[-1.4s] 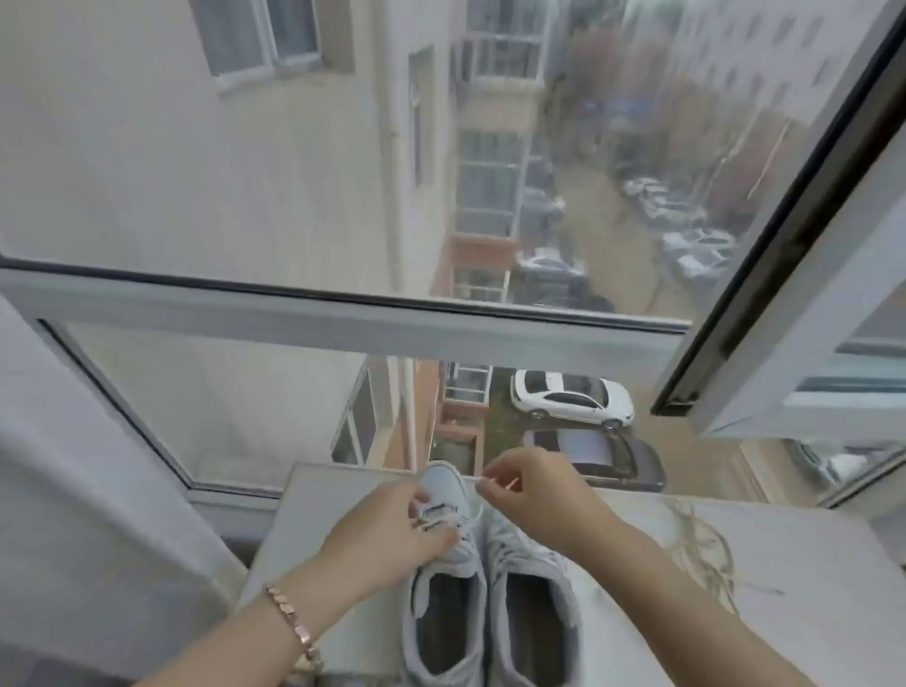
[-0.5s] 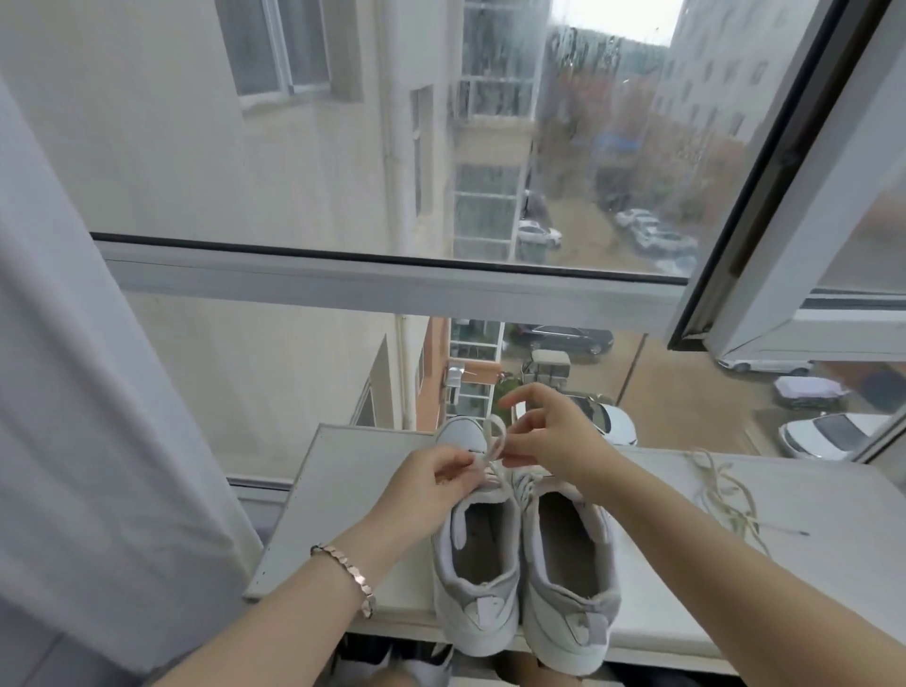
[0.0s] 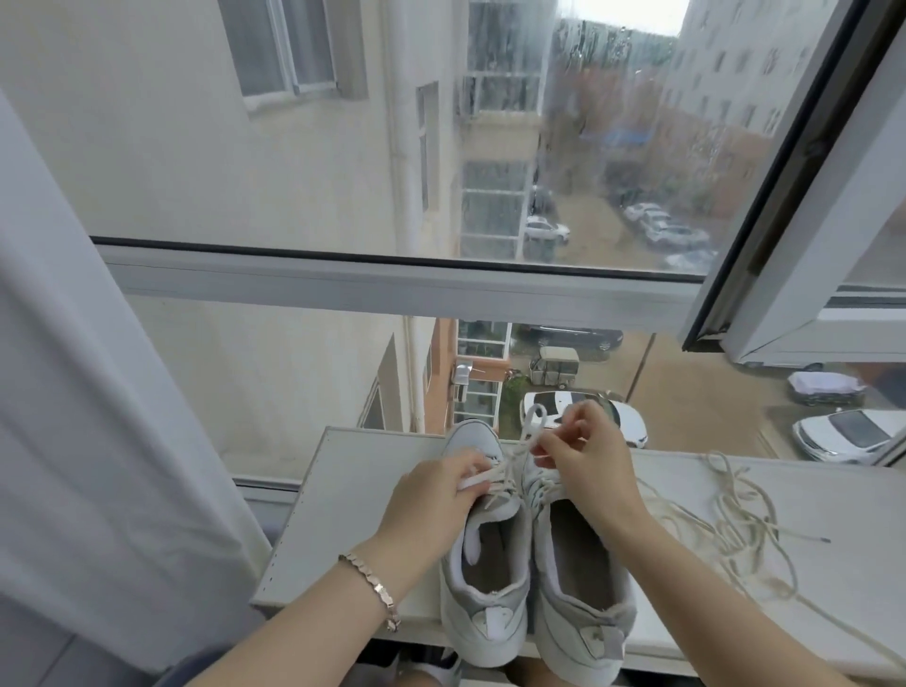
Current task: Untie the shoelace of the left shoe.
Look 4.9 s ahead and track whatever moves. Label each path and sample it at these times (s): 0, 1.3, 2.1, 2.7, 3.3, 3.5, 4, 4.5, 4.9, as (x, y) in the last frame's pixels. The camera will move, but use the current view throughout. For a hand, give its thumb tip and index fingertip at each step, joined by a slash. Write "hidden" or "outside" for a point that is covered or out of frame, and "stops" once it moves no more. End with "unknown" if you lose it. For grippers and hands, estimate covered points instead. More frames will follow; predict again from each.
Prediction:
white shoelace: (510, 458) (465, 448) (505, 456) (496, 431) (479, 451) (470, 447) (483, 452) (452, 464) (455, 453)
left hand: (491, 474)/(498, 475) (454, 431)/(475, 444) (490, 479)/(502, 501) (501, 441)/(508, 449) (483, 456)/(486, 439) (471, 458)/(479, 452) (458, 459)/(463, 464) (446, 412)/(444, 418) (431, 448)/(438, 424)
right hand: (547, 435)/(561, 431) (483, 490)/(487, 477) (537, 405)/(536, 420) (505, 377)/(500, 388) (514, 337)/(539, 324) (475, 437)/(477, 426) (531, 407)/(516, 392) (465, 464)/(463, 461) (470, 427)/(473, 433)

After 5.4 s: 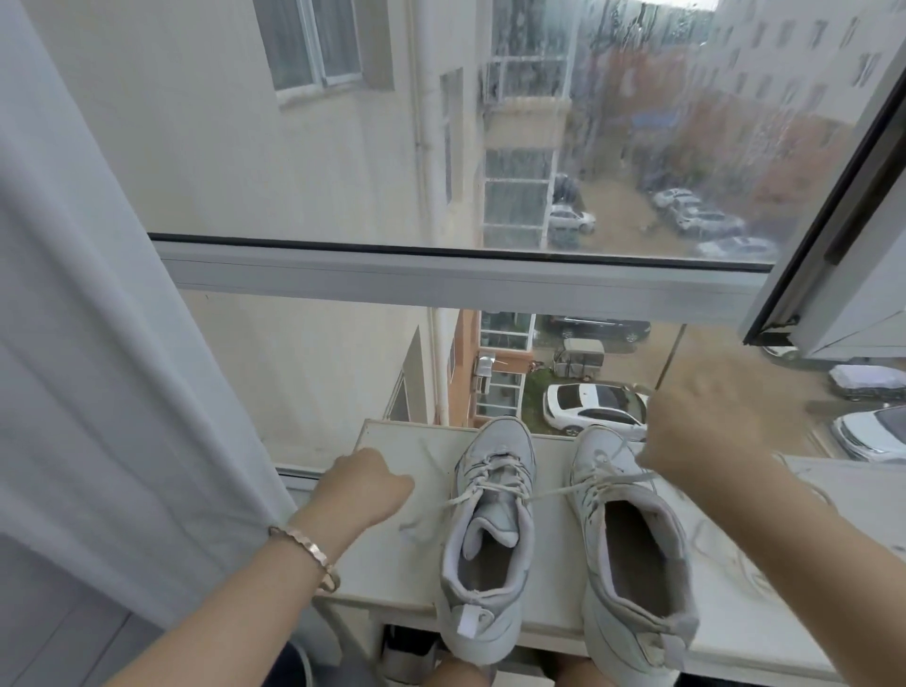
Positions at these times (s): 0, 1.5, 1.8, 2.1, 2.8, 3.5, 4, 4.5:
white sneaker: (487, 540) (470, 500) (471, 508) (484, 504) (470, 511) (483, 501) (482, 503) (461, 532)
white shoelace: (498, 484) (491, 483) (487, 479) (503, 466) (482, 510) (517, 475) (501, 484) (490, 477)
left hand: (405, 475)/(387, 486) (507, 503)/(479, 495) (498, 524)/(476, 515) (492, 501)/(482, 505) (482, 500)/(467, 522) (502, 505)/(478, 526) (503, 500)/(475, 525) (456, 485)/(442, 453)
right hand: (643, 432)/(646, 417) (484, 473)/(489, 456) (487, 462)/(496, 443) (505, 417)/(516, 412) (476, 493)/(465, 482) (554, 445)/(547, 442) (528, 481)/(508, 485) (473, 452)/(462, 440)

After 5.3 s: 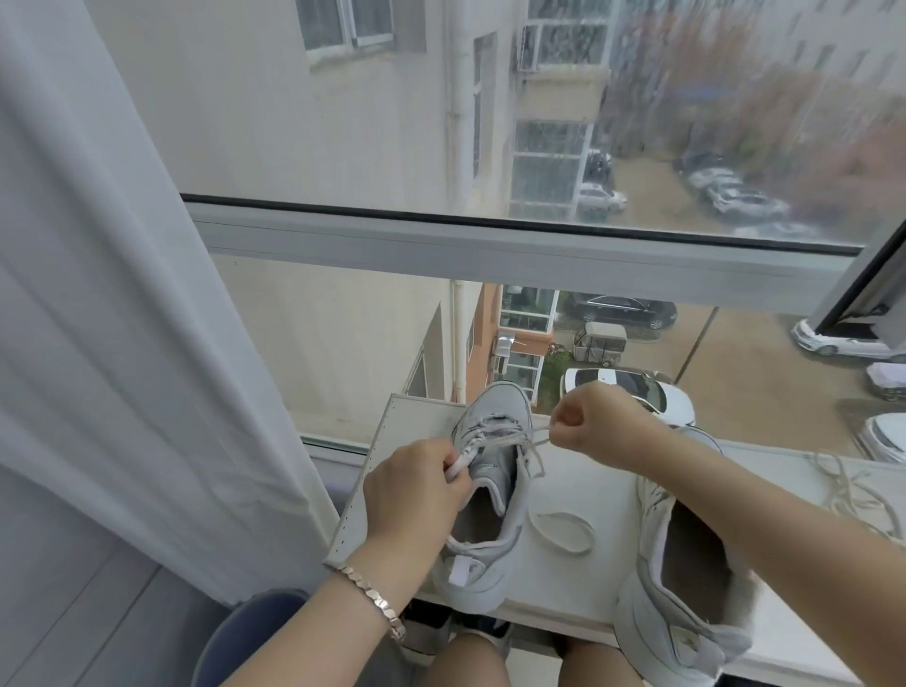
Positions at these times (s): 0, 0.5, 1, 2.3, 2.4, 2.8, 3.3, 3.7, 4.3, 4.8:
white sneaker: (486, 499) (492, 524) (522, 509) (519, 532) (523, 531) (530, 538) (520, 540) stops
white shoelace: (518, 438) (502, 473) (533, 446) (518, 463) (519, 462) (529, 470) (525, 475) (541, 475) (549, 463) (542, 484)
left hand: (459, 461)/(449, 483) (477, 479)/(464, 496) (495, 478)/(483, 495) (500, 486)/(512, 463) (509, 480)/(513, 466) (512, 475)/(524, 470) (503, 480)/(517, 490) (496, 491)/(508, 500) (495, 488)/(512, 492) (515, 479)/(523, 483)
right hand: (548, 427)/(555, 428) (488, 459)/(464, 455) (637, 409)/(616, 416) (517, 459)/(521, 454) (517, 466)/(524, 468) (520, 442)/(514, 448) (520, 460)/(523, 464) (562, 432)/(529, 429) (577, 402)/(564, 403) (516, 452)/(512, 460)

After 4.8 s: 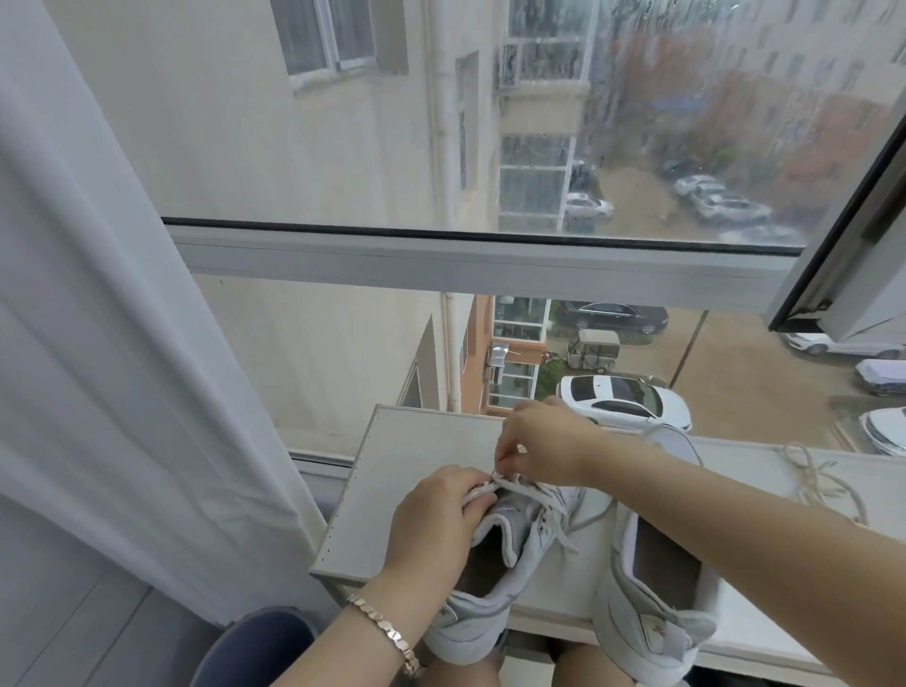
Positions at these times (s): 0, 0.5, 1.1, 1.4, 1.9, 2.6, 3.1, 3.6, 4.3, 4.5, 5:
white sneaker: (503, 545) (500, 550) (494, 540) (489, 540) (490, 539) (488, 532) (468, 527) (469, 526) (471, 517) (469, 519) (468, 510)
white shoelace: (521, 486) (517, 483) (516, 466) (509, 467) (510, 468) (526, 461) (517, 448) (518, 458) (493, 485) (489, 482) (522, 451)
left hand: (493, 481)/(501, 485) (494, 486)/(500, 493) (471, 475)/(482, 470) (466, 470)/(474, 460) (465, 469)/(471, 477) (467, 473)/(476, 472) (439, 469)/(451, 471) (440, 466)/(463, 463) (495, 501)/(484, 496) (498, 528)/(483, 499) (494, 510)/(479, 507)
right hand: (495, 456)/(492, 464) (499, 462)/(481, 452) (553, 360)/(562, 355) (517, 474)/(526, 491) (507, 486)/(523, 500) (553, 442)/(546, 435) (543, 385)/(550, 382) (548, 389)/(543, 419) (500, 498)/(472, 481) (492, 486)/(481, 472) (601, 376)/(593, 388)

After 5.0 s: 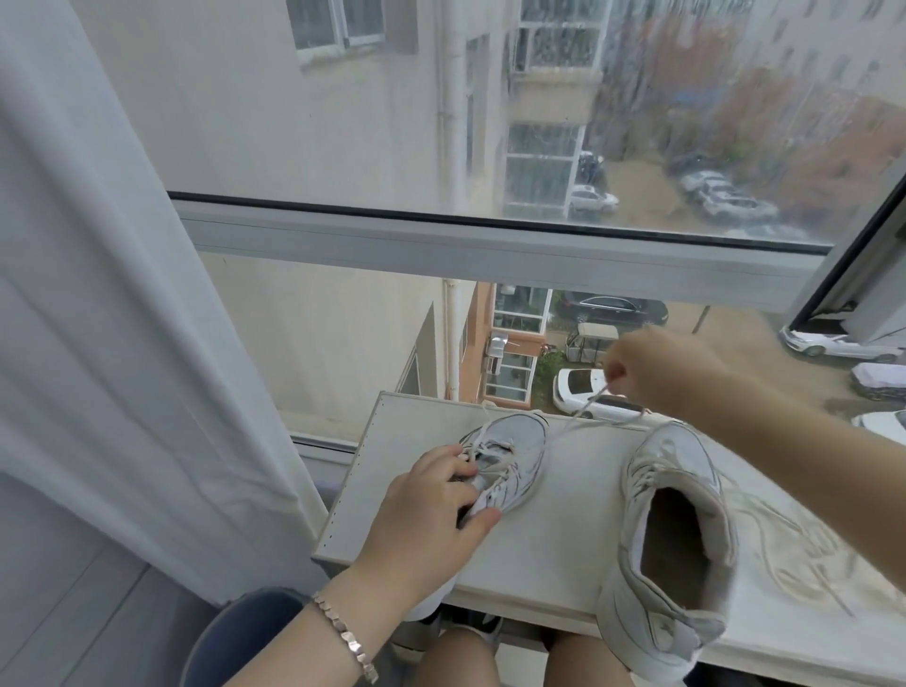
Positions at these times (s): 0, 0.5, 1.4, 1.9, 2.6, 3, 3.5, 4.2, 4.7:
white sneaker: (474, 500) (474, 502) (476, 502) (472, 499) (473, 511) (479, 517) (514, 532) (509, 538) (518, 534)
white shoelace: (529, 443) (494, 458) (486, 452) (481, 447) (475, 445) (489, 442) (493, 449) (517, 456) (568, 426)
left hand: (502, 501)/(485, 497) (499, 492)/(492, 479) (514, 496)/(480, 449) (513, 492)/(457, 433) (524, 499)/(468, 440) (526, 502)/(468, 435) (491, 454)/(499, 470) (511, 471)/(492, 478) (503, 476)/(500, 476)
right hand: (614, 370)/(605, 382) (501, 465)/(493, 464) (482, 455)/(507, 458) (478, 441)/(490, 445) (472, 451)/(484, 450) (487, 433)/(483, 446) (492, 445)/(492, 451) (518, 435)/(529, 458) (656, 292)/(673, 316)

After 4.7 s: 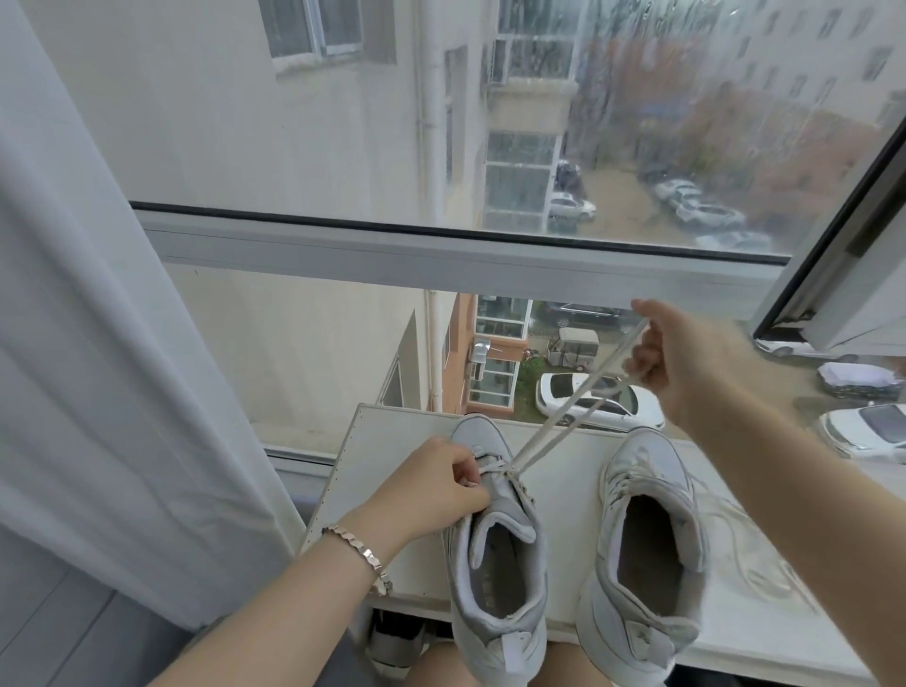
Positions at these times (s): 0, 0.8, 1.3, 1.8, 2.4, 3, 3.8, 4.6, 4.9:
white sneaker: (497, 547) (482, 550) (496, 528) (521, 516) (505, 530) (491, 525) (487, 522) stops
white shoelace: (545, 436) (471, 468) (454, 438) (454, 464) (507, 455) (522, 460) (528, 432) (516, 475) (549, 440)
left hand: (481, 488)/(478, 488) (442, 451)/(454, 429) (411, 363)/(413, 387) (290, 431)/(306, 452) (569, 534)/(507, 472) (518, 532)/(510, 469) (495, 525)/(503, 461) (501, 528)/(502, 475) (508, 503)/(501, 463)
right hand: (627, 303)/(643, 327) (512, 494)/(517, 505) (523, 468)/(529, 437) (544, 454)/(546, 431) (518, 454)/(530, 462) (527, 444)/(533, 454) (558, 379)/(561, 372) (512, 471)/(500, 459) (550, 419)/(553, 419)

